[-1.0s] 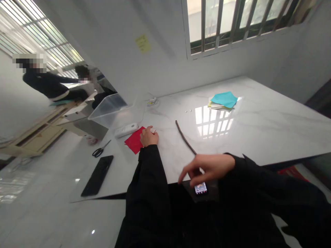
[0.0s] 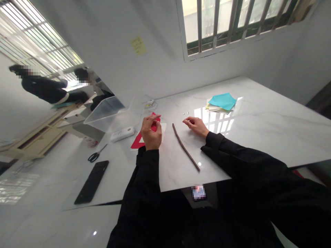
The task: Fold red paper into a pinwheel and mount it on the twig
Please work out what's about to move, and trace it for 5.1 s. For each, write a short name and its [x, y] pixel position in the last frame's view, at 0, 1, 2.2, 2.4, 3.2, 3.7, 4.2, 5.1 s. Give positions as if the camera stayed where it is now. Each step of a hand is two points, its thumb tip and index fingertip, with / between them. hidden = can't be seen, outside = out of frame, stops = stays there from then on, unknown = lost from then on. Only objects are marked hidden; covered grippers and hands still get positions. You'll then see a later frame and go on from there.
red paper sheet: [154, 123] [183, 119] [183, 118] [184, 118] [185, 119] stops
left hand: [158, 122]/[160, 116] [177, 121]/[175, 117] [177, 119]/[172, 116] [177, 119]/[172, 116] [181, 120]/[178, 118] [182, 120]/[179, 119] [176, 120]/[172, 117] [184, 118]/[185, 120]
right hand: [184, 121]/[183, 124] [186, 117]/[189, 122] [195, 108]/[191, 116] [196, 107]/[192, 115] [187, 117]/[187, 118] stops

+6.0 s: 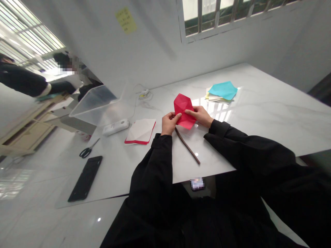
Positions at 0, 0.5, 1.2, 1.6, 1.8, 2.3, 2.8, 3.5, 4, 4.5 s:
red paper sheet: [184, 112] [184, 112] [183, 112] [183, 114] [183, 113] [182, 116] [181, 116] [181, 115] [182, 113] [187, 105]
left hand: [182, 113]/[179, 116] [182, 114]/[179, 116] [181, 113]/[179, 115] [180, 114]/[177, 117] [181, 114]/[178, 117] [176, 111]/[173, 113] [173, 109]/[171, 112] [176, 112]/[175, 114] [177, 109]/[176, 114] [184, 117]/[183, 113]
right hand: [184, 111]/[184, 112] [184, 111]/[184, 112] [184, 112]/[183, 113] [183, 113]/[183, 114] [183, 113]/[183, 114] [180, 116]/[182, 119] [182, 115]/[181, 115] [183, 114]/[181, 115] [183, 114]/[183, 116] [186, 107]/[187, 110]

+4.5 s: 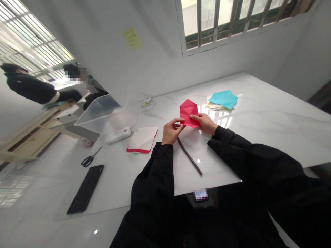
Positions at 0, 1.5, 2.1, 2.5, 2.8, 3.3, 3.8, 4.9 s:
red paper sheet: [189, 114] [187, 117] [180, 116] [180, 116] [179, 118] [174, 117] [174, 119] [184, 111]
left hand: [187, 125]/[185, 122] [187, 125]/[183, 119] [182, 121]/[179, 119] [181, 120]/[180, 121] [183, 122]/[180, 122] [178, 119]/[175, 119] [178, 119]/[176, 120] [180, 119]/[177, 125]
right hand: [188, 116]/[189, 118] [186, 121]/[187, 123] [186, 120]/[187, 125] [185, 122]/[187, 125] [184, 124]/[188, 128] [184, 126]/[185, 128] [184, 124]/[188, 128] [187, 118]/[189, 121]

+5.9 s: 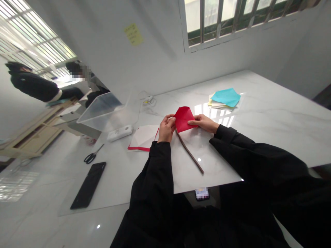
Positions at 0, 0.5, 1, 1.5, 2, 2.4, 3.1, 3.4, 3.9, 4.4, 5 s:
left hand: [177, 118]/[174, 115] [186, 121]/[181, 116] [187, 123]/[184, 120] [186, 123]/[184, 119] [186, 123]/[184, 119] [187, 122]/[184, 118] [187, 121]/[183, 119] [187, 120]/[183, 118] [188, 122]/[184, 119] [188, 122]/[184, 120] [178, 116]/[177, 120]
right hand: [187, 123]/[187, 125] [187, 123]/[186, 125] [190, 115]/[191, 119] [191, 114]/[191, 113] [190, 114]/[192, 116] [188, 120]/[188, 115] [188, 122]/[187, 115] [187, 121]/[186, 119] [187, 121]/[187, 119] [187, 121]/[187, 120] [185, 125]/[186, 125]

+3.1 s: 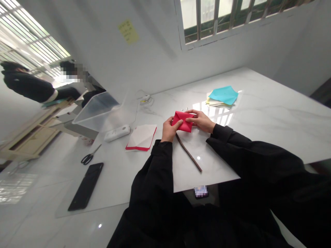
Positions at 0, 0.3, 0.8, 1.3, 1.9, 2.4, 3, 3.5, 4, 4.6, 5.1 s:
red paper sheet: [183, 121] [184, 120] [185, 119] [185, 120] [184, 123] [183, 123] [184, 123] [187, 126] [183, 123] [186, 115] [183, 116]
left hand: [184, 120]/[180, 118] [184, 119]/[180, 117] [186, 121]/[182, 118] [185, 120]/[182, 119] [175, 115]/[174, 119] [182, 119]/[181, 119] [186, 121]/[183, 119] [188, 123]/[186, 121] [185, 120]/[181, 119] [186, 121]/[181, 117] [181, 117]/[178, 116]
right hand: [185, 120]/[185, 114] [184, 120]/[184, 118] [185, 120]/[184, 118] [185, 120]/[184, 119] [183, 124]/[184, 124] [183, 123]/[183, 123] [184, 116]/[184, 118] [184, 116]/[186, 121] [183, 120]/[184, 120] [187, 114]/[187, 114] [184, 119]/[184, 119]

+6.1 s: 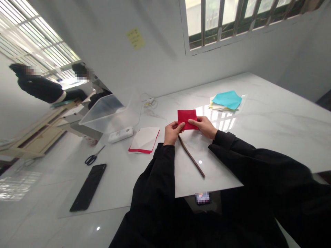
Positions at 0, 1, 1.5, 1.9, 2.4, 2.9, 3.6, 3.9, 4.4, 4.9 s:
red paper sheet: [187, 120] [174, 122] [171, 122] [176, 122] [179, 121] [179, 122] [183, 124] stops
left hand: [186, 122]/[183, 125] [173, 121]/[174, 124] [169, 123]/[171, 124] [173, 123]/[175, 127] [175, 122]/[177, 126] [175, 122]/[177, 125] [180, 123]/[181, 127] [181, 124]/[182, 124] stops
right hand: [188, 120]/[187, 120] [186, 115]/[186, 112] [184, 116]/[185, 118] [188, 125]/[191, 127] [189, 125]/[191, 127] [190, 124]/[190, 123] [189, 123]/[190, 122] [187, 123]/[188, 123] [187, 123]/[188, 125] [185, 124]/[187, 127]

